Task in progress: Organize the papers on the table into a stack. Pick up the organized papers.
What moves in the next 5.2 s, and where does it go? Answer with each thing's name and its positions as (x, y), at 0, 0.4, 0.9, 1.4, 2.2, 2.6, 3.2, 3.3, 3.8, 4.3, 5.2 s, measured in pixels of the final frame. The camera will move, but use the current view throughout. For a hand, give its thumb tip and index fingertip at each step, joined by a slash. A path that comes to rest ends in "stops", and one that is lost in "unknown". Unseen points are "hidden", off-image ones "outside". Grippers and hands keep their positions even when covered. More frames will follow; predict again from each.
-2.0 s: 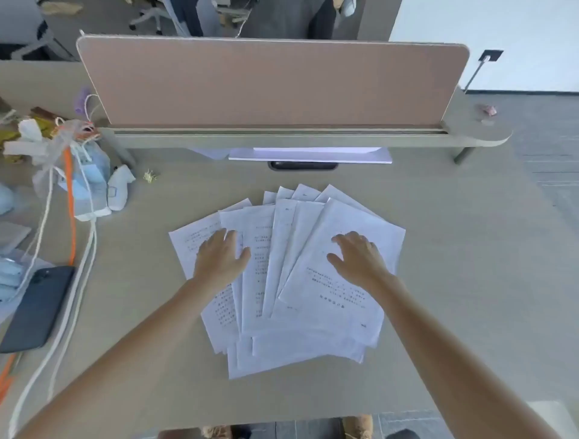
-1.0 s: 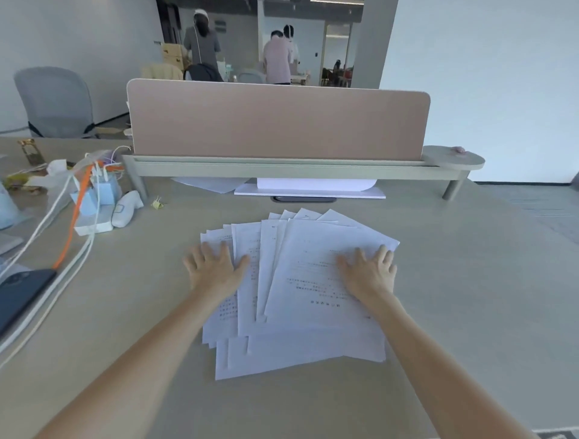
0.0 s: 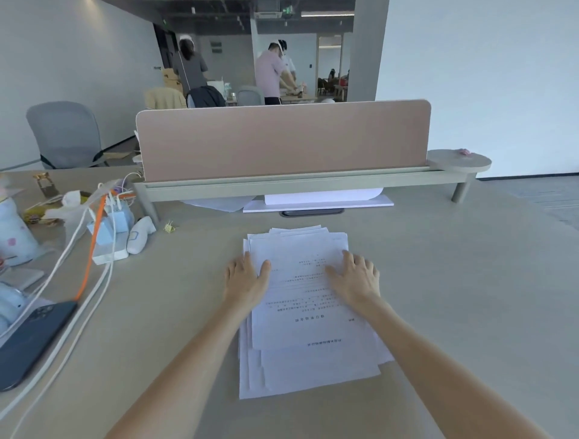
stack of white printed papers: (303, 308) (297, 304) (298, 303) (303, 247) (305, 200) (304, 165) (308, 213) (309, 208) (302, 203) stops
left hand: (265, 261)/(250, 261) (265, 254)/(248, 242) (263, 265)/(259, 260) (273, 212)/(271, 206) (278, 200)/(273, 195) (275, 174)/(272, 177) (285, 208)/(283, 208) (286, 201)/(285, 202) (282, 215)/(281, 217) (280, 217)/(280, 217) (284, 239)/(283, 238)
right hand: (330, 266)/(343, 256) (323, 260)/(332, 246) (329, 269)/(330, 254) (339, 242)/(335, 236) (343, 200)/(344, 189) (345, 176)/(348, 159) (344, 190)/(348, 179) (347, 185)/(350, 173) (333, 202)/(334, 192) (341, 198)/(340, 192) (334, 237)/(335, 238)

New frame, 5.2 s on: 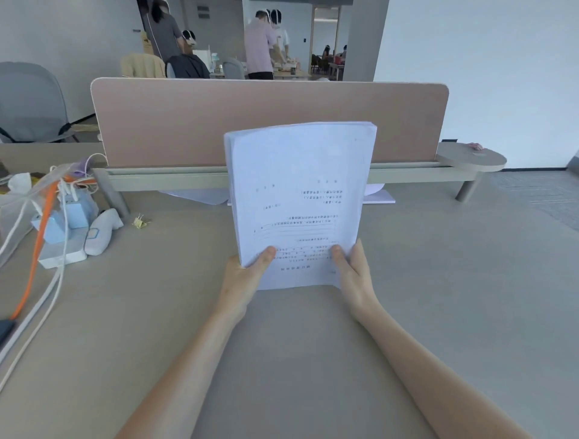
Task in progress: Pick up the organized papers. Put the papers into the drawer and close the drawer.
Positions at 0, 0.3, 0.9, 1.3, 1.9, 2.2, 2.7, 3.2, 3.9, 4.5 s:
stack of white printed papers: (299, 206) (292, 220) (424, 308) outside outside outside outside outside outside outside
left hand: (274, 248)/(274, 246) (280, 254)/(280, 252) (395, 323)/(401, 331) outside outside outside outside outside outside outside
right hand: (334, 246)/(334, 246) (337, 255)/(334, 253) (505, 361)/(486, 348) outside outside outside outside outside unknown

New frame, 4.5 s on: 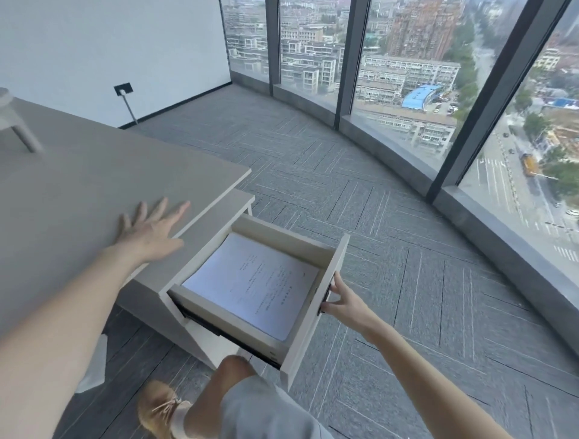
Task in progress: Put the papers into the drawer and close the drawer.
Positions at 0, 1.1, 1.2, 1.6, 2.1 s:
grey cabinet drawer: (261, 288) (215, 266) (213, 264) (210, 249) (210, 246)
right hand: (317, 309)/(331, 265) (226, 267)/(253, 236) (222, 264)/(249, 234) (211, 258)/(235, 230) (209, 257)/(236, 228)

